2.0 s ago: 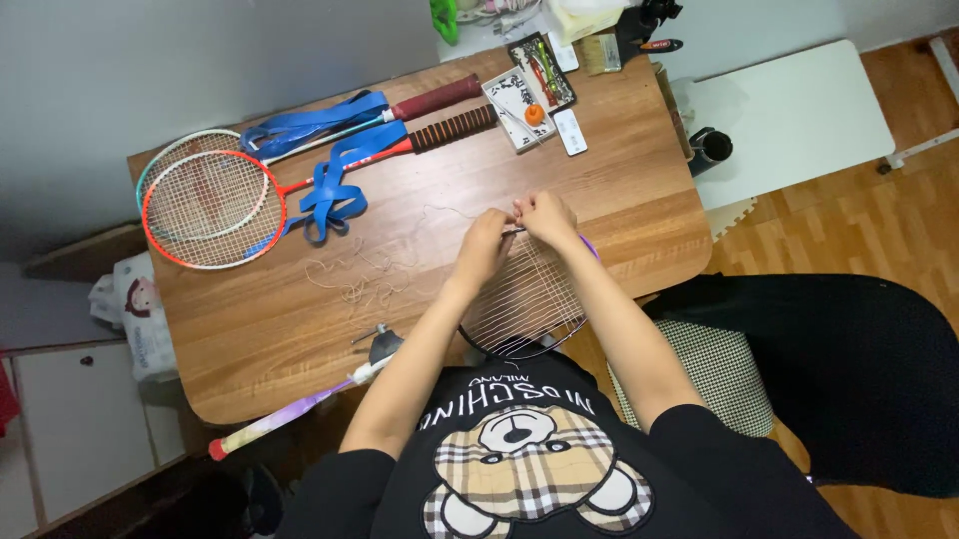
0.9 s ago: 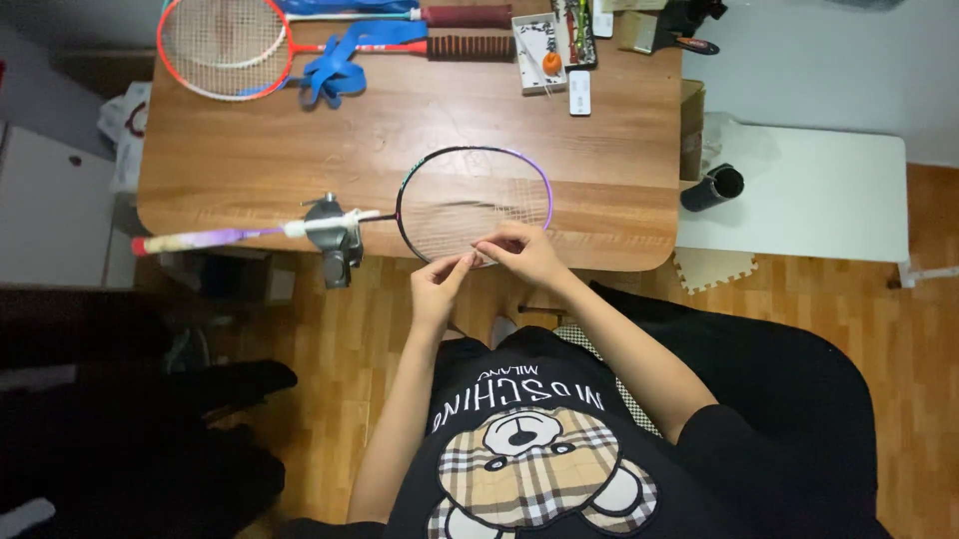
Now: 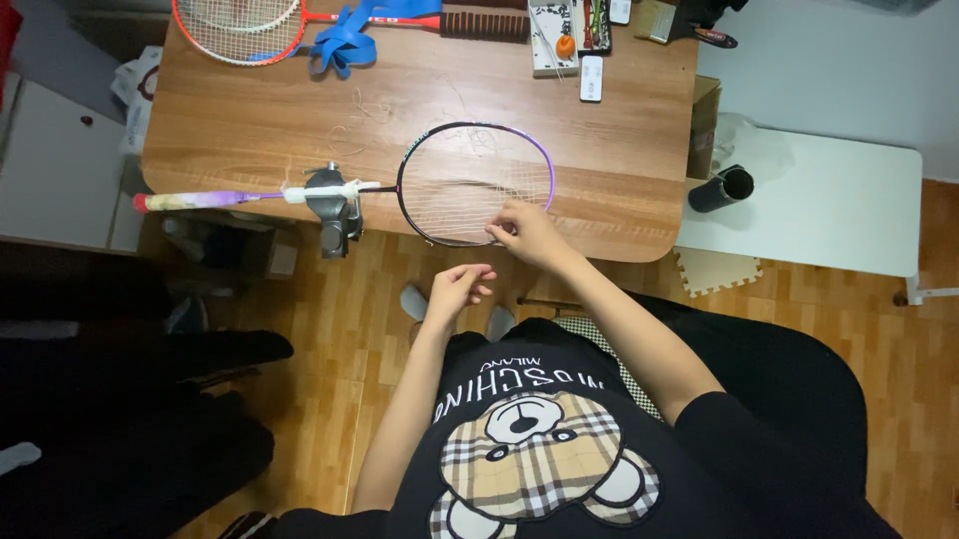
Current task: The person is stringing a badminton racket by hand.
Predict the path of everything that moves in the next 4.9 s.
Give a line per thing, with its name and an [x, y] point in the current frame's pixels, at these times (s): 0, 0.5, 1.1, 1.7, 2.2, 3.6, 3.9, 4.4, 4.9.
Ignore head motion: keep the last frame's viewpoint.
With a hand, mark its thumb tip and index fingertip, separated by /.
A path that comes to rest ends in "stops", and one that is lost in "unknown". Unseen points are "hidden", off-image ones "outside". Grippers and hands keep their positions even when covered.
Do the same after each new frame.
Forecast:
thin white racket string: [490, 249] [490, 240] [494, 244] [495, 243] [480, 265] [507, 261] [485, 287] [538, 284] [458, 267]
left hand: [477, 267]/[489, 267] [493, 250]/[501, 243] [493, 256]/[497, 242] [493, 254]/[498, 246] [458, 262]/[467, 257] [498, 272]/[504, 265] [454, 311]/[458, 311] [410, 325]/[409, 329] [419, 300]/[425, 293]
right hand: [489, 231]/[491, 229] [492, 225]/[497, 223] [494, 228]/[497, 228] [494, 235]/[496, 232] [508, 283]/[499, 271] [595, 345]/[600, 347] [553, 308]/[554, 290] [576, 310]/[576, 312] [549, 301]/[551, 273]

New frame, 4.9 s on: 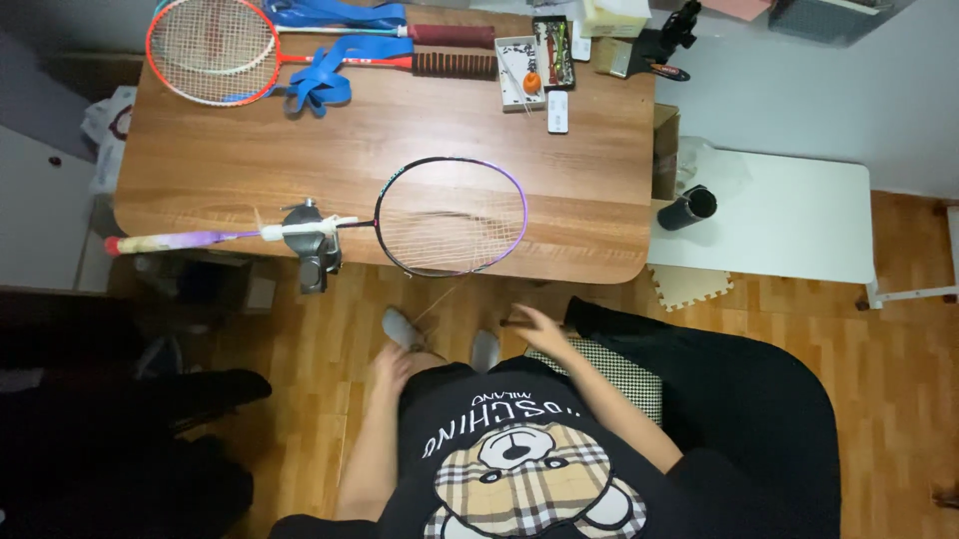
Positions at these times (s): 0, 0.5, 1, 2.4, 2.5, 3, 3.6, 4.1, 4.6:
thin white racket string: [430, 308] [493, 308] [475, 325] [472, 308] [473, 308] [472, 306] [468, 303] [464, 294] [452, 256]
left hand: [393, 345]/[399, 336] [382, 353]/[390, 349] [459, 310]/[466, 319] [452, 303]/[457, 300] [452, 303]/[457, 299] [450, 302]/[454, 297] [453, 289]/[441, 291] [443, 285]/[439, 283] [434, 203]/[430, 202]
right hand: [520, 335]/[520, 307] [534, 339]/[527, 343] [498, 331]/[497, 310] [478, 286]/[474, 298] [478, 286]/[475, 300] [476, 288]/[473, 300] [476, 288]/[473, 302] [474, 291]/[471, 303] [474, 299]/[469, 309]

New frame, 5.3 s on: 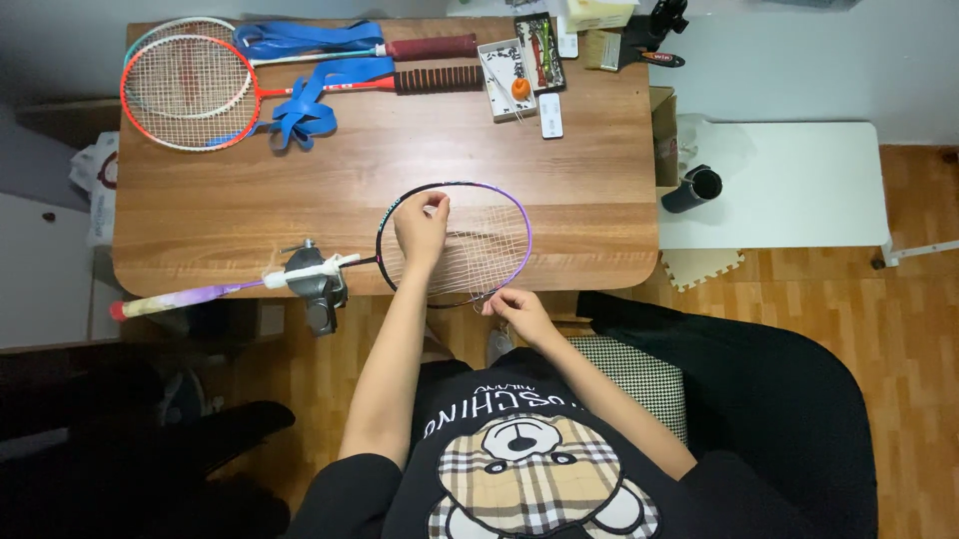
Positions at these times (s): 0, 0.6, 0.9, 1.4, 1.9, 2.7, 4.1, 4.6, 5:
thin white racket string: [466, 258] [466, 257] [470, 254] [455, 257] [448, 189] [355, 154] [353, 178] [364, 184] [350, 241]
left hand: [445, 199]/[443, 198] [446, 192]/[441, 192] [450, 186]/[443, 176] [434, 183]/[434, 180] [448, 175]/[442, 182] [325, 126]/[318, 113] [203, 165]/[209, 168] [141, 170]/[143, 162] [341, 209]/[353, 213]
right hand: [491, 302]/[488, 310] [491, 304]/[488, 311] [491, 304]/[488, 312] [410, 417]/[388, 351] [291, 312]/[271, 267] [363, 168]/[359, 175] [382, 195]/[370, 190] [425, 170]/[406, 178] [305, 304]/[281, 300]

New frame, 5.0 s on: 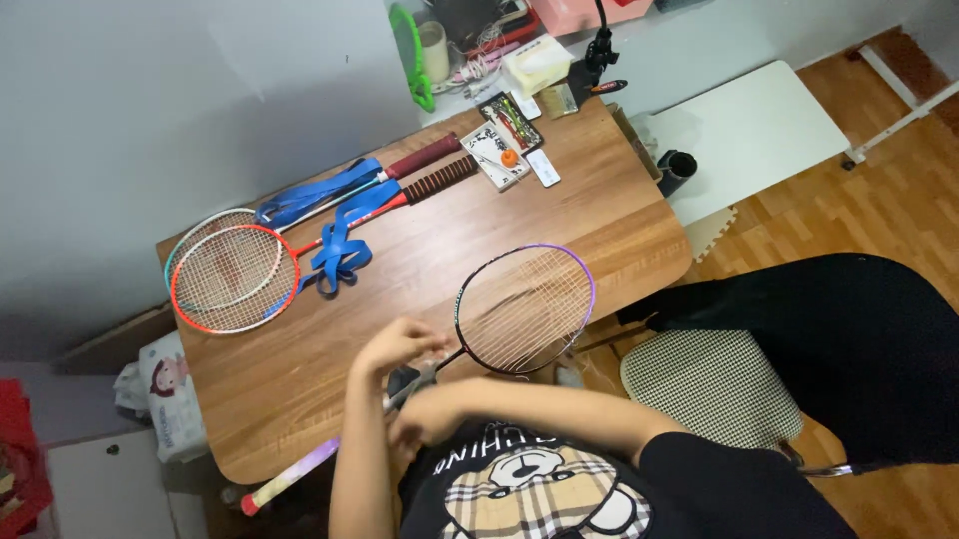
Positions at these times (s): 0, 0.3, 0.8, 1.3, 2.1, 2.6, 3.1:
thin white racket string: [437, 356] [420, 291] [434, 346] [432, 250] [477, 245] stops
left hand: [417, 331]/[427, 330] [213, 329]/[221, 316] [404, 338]/[420, 328] [363, 263]/[374, 235] [480, 255]/[483, 257] [485, 257]/[487, 259] [487, 260]/[488, 262]
right hand: [426, 433]/[402, 440] [459, 306]/[445, 282] [417, 424]/[406, 430] [477, 235]/[476, 244] [478, 224]/[477, 235] stops

